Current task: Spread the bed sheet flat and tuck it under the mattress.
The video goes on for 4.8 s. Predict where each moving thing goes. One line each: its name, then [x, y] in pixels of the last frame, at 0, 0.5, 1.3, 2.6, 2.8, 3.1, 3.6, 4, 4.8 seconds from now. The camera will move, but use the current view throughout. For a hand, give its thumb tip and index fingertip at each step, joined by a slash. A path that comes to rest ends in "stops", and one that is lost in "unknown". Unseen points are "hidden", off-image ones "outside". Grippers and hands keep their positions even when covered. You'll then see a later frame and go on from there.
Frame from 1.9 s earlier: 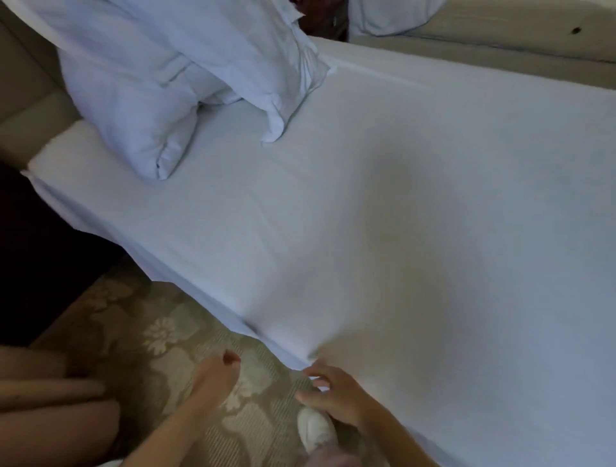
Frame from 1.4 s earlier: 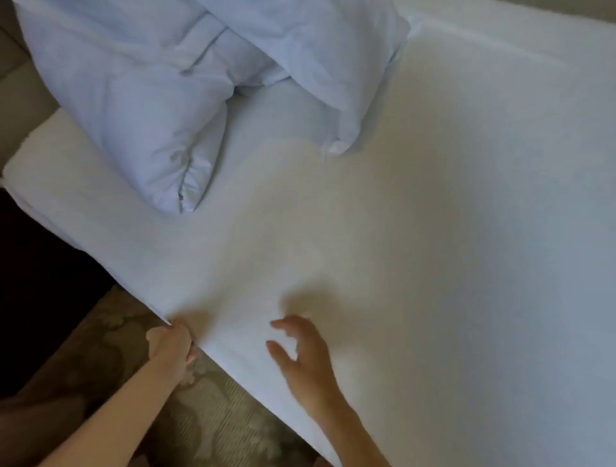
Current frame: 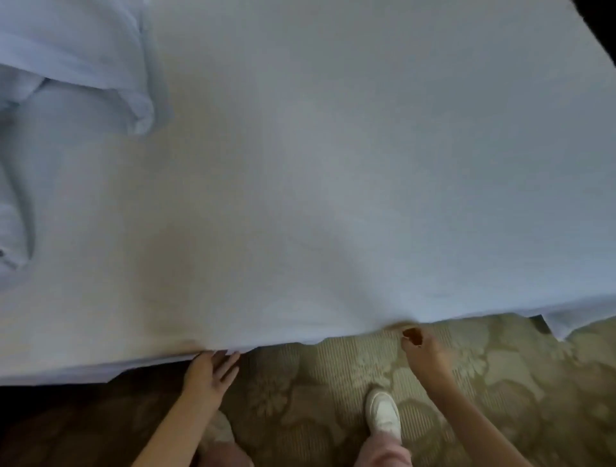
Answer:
white bed sheet: [346, 168] [306, 205] [140, 240] [127, 234] [134, 231] [129, 250] [133, 236] [136, 232] [141, 233]
left hand: [216, 351]/[227, 345] [204, 425]/[206, 420] [70, 361]/[88, 360] [55, 374]/[63, 367] [54, 370]/[61, 367] [48, 397]/[64, 382] [34, 383]/[71, 361] [53, 370]/[64, 355] [94, 374]/[117, 362]
right hand: [405, 338]/[403, 332] [346, 386]/[344, 379] [156, 371]/[154, 374] [164, 379]/[160, 381] [154, 401]/[155, 382] unknown

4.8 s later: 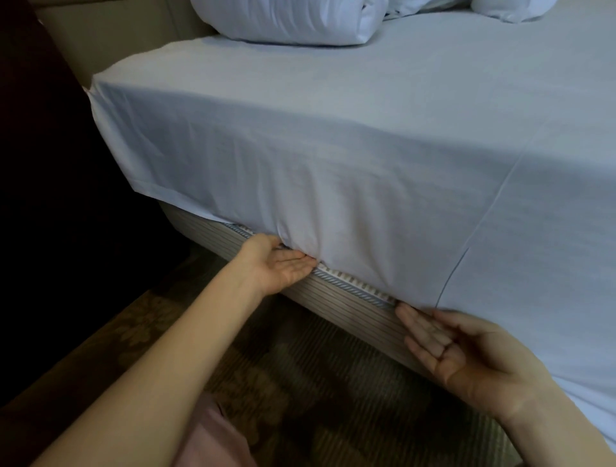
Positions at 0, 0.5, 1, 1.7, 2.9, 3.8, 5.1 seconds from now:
white bed sheet: [409, 159] [425, 159] [505, 159] outside outside [598, 170] outside
left hand: [285, 242]/[305, 258] [268, 229]/[284, 230] [395, 312]/[415, 308] [542, 369]/[577, 386] [451, 308]/[476, 320] [408, 288]/[437, 294] outside

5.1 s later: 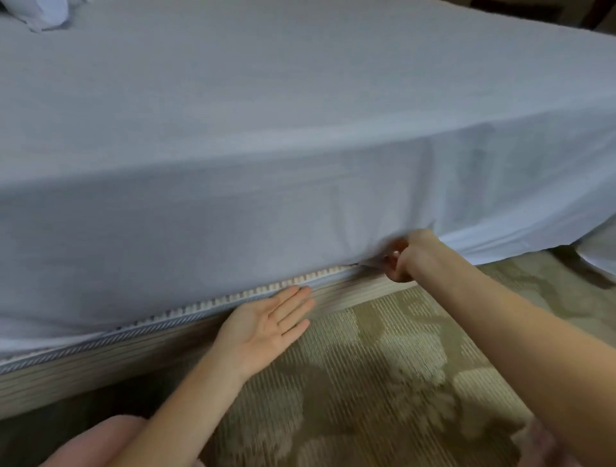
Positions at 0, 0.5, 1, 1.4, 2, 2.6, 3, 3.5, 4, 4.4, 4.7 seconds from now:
white bed sheet: [274, 144] [410, 128] [435, 133] [432, 131] [421, 132] [427, 133] [435, 134] [435, 132] [421, 124] [402, 129] [411, 123]
left hand: [291, 302]/[304, 288] [394, 254]/[397, 242] [403, 256]/[404, 237] [456, 239]/[420, 229] [432, 227]/[422, 212] [476, 231]/[467, 227] [457, 245]/[452, 238] [434, 228]/[454, 216] [393, 246]/[410, 231] [376, 239]/[386, 241] [377, 235]/[385, 227]
right hand: [401, 233]/[389, 231] [473, 233]/[472, 225] [493, 226]/[500, 216] [492, 219]/[464, 209] [543, 221]/[483, 223] [481, 236]/[482, 242] [499, 227]/[489, 222] [533, 200]/[495, 187] [535, 201]/[485, 191] [531, 202]/[477, 188] [531, 200]/[486, 192]

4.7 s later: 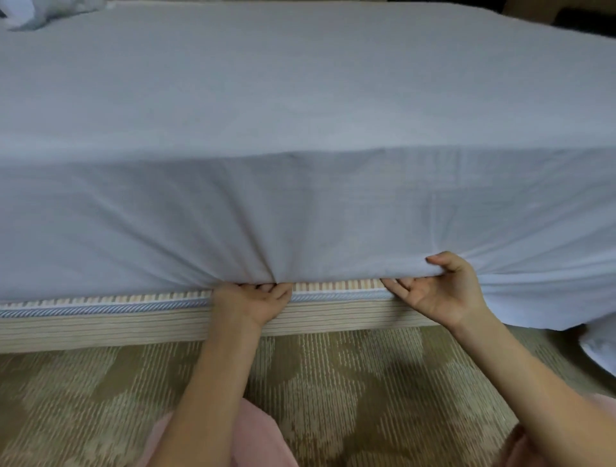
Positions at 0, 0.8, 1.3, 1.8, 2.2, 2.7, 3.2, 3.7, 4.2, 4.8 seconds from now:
white bed sheet: [294, 144] [398, 133] [505, 134] [550, 137] [539, 140] [528, 136] [538, 136] [523, 142] [544, 147] [543, 142]
left hand: [242, 267]/[268, 259] [443, 286]/[454, 281] [505, 278]/[511, 259] [522, 281]/[536, 266] [532, 276]/[536, 255] [492, 278]/[486, 269] [474, 258]/[489, 243] [505, 281]/[503, 270] [529, 275]/[528, 264] [509, 257]/[520, 240]
right hand: [426, 262]/[403, 240] [562, 284]/[561, 293] [583, 276]/[580, 280] [594, 256]/[599, 269] [614, 267]/outside outside outside outside outside outside

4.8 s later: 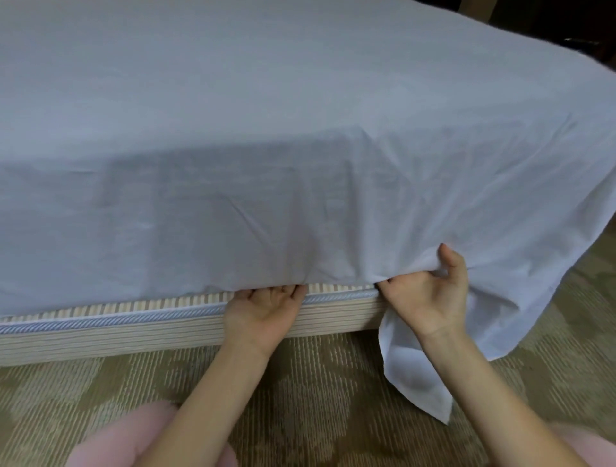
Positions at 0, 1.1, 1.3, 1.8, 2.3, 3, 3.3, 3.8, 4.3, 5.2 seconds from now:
white bed sheet: [260, 140] [244, 138] [257, 132] [309, 128] [336, 98] [345, 126] [342, 124] [356, 135] [354, 126] [309, 122]
left hand: [257, 275]/[280, 253] [377, 292]/[410, 296] [401, 289]/[422, 286] [447, 279]/[453, 263] [491, 275]/[496, 253] [482, 281]/[477, 256] [524, 276]/[493, 246] [529, 271]/[485, 235] [536, 267]/[481, 229] [498, 265]/[503, 254]
right hand: [431, 238]/[397, 215] [446, 308]/[452, 315] [500, 307]/[535, 304] [517, 278]/[526, 283] [523, 287]/[550, 299] [539, 261]/[567, 265] [539, 217]/[551, 227] [530, 275]/[522, 282] [519, 255]/[541, 264] [521, 252]/[526, 242]

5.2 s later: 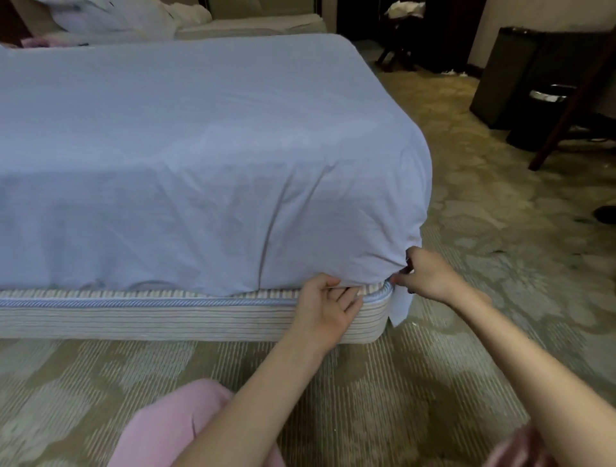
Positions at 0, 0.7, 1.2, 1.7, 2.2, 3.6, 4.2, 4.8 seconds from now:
white bed sheet: [197, 154] [189, 151] [192, 151] [190, 148] [191, 148] [147, 127] stops
left hand: [346, 283]/[351, 273] [203, 269]/[219, 264] [186, 280]/[185, 271] [184, 281]/[176, 281] [185, 284]/[179, 277] [247, 88]/[239, 100] [249, 99]/[247, 113] outside
right hand: [390, 276]/[397, 268] [406, 261]/[416, 263] [406, 266]/[426, 281] [371, 279]/[378, 287] [388, 269]/[389, 281] [303, 83]/[315, 94] [323, 90]/[325, 104] outside

